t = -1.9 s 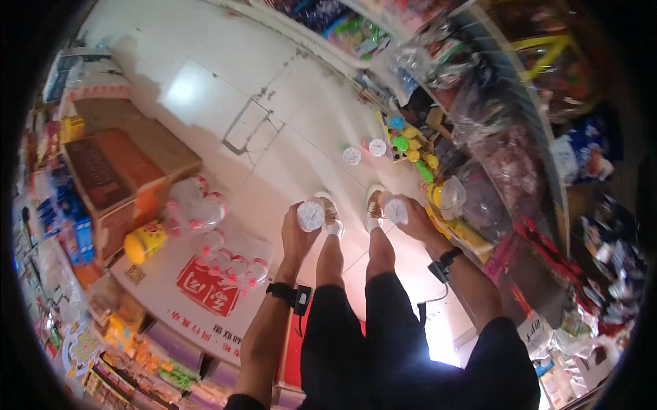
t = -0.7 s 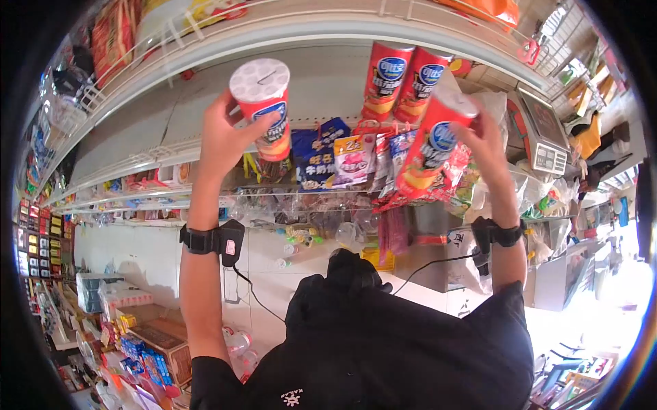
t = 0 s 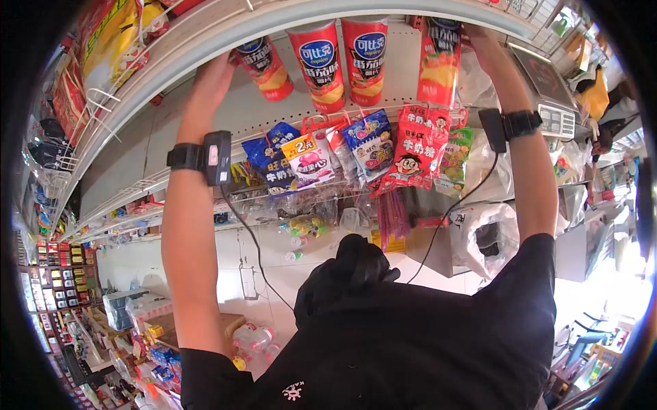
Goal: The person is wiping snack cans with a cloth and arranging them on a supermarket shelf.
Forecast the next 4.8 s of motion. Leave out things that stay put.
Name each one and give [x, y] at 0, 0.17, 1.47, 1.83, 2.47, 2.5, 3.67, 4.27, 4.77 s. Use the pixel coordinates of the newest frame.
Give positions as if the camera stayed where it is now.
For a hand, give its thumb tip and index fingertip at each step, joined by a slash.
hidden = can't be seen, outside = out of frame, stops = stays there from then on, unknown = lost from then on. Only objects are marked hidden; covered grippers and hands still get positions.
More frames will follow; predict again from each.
red Copico chip can: [263, 66] [279, 58] hidden hidden [293, 45] [293, 45] hidden hidden [311, 37]
red Copico chip can: [439, 61] [411, 47] hidden hidden hidden hidden hidden hidden hidden
left hand: [229, 36]/[240, 31] [266, 42]/[267, 29] [300, 37]/[310, 34] [300, 41]/[309, 36] [333, 94]/[308, 66] [333, 93]/[307, 66] [335, 95]/[311, 69] [308, 75]/[302, 42] [317, 73]/[306, 43]
right hand: [453, 16]/[449, 9] [435, 7]/outside [380, 49]/[369, 23] [379, 53]/[369, 25] [366, 80]/[372, 51] [365, 80]/[372, 51] [370, 83]/[375, 52] [378, 50]/[368, 23] [402, 43]/[401, 27]

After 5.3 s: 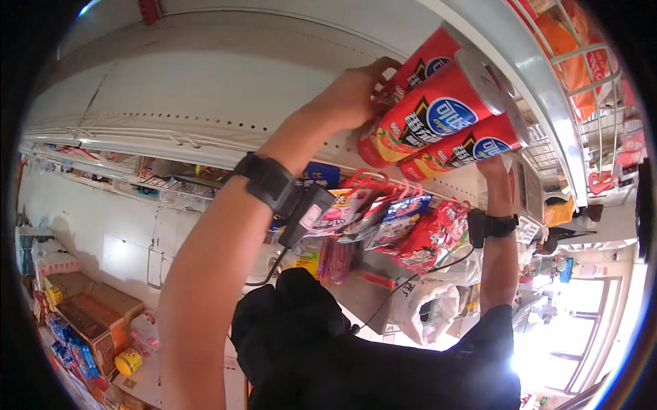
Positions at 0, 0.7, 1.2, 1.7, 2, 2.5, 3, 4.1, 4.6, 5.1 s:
green chip can: [210, 257] [210, 257] [210, 257] [210, 257] [210, 257] [197, 264] [127, 309] [292, 51] [381, 68] hidden
red Copico chip can: hidden hidden [211, 250] [211, 250] [211, 250] [208, 255] [127, 301] [513, 178] hidden hidden
left hand: [392, 106]/[401, 71] [277, 121]/[287, 91] [106, 303]/[110, 301] [191, 272]/[188, 266] [206, 269]/[193, 258] [202, 267]/[194, 262] [119, 313]/[128, 291] outside [405, 55]/[413, 41] [416, 52]/[430, 44]
right hand: [474, 131]/[477, 110] [470, 253]/[478, 253] [334, 315]/[321, 309] [180, 251]/[176, 246] [214, 252]/[206, 245] [214, 256]/[207, 251] [139, 303]/[116, 291] [536, 155]/[521, 147] [486, 76]/[480, 63] [493, 68]/[478, 61]

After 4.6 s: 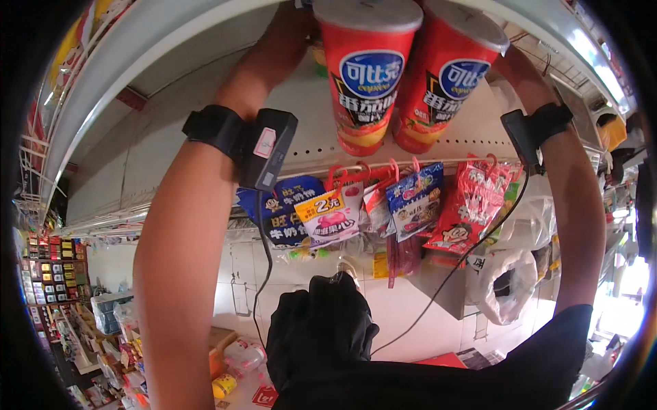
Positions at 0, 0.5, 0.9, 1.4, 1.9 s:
left hand: [331, 31]/[334, 12] [340, 21]/[349, 4] [328, 8]/[345, 5] [327, 4]/[347, 6] [307, 8]/[360, 8]
right hand: outside outside outside [468, 13]/[437, 13] [461, 18]/[426, 16]

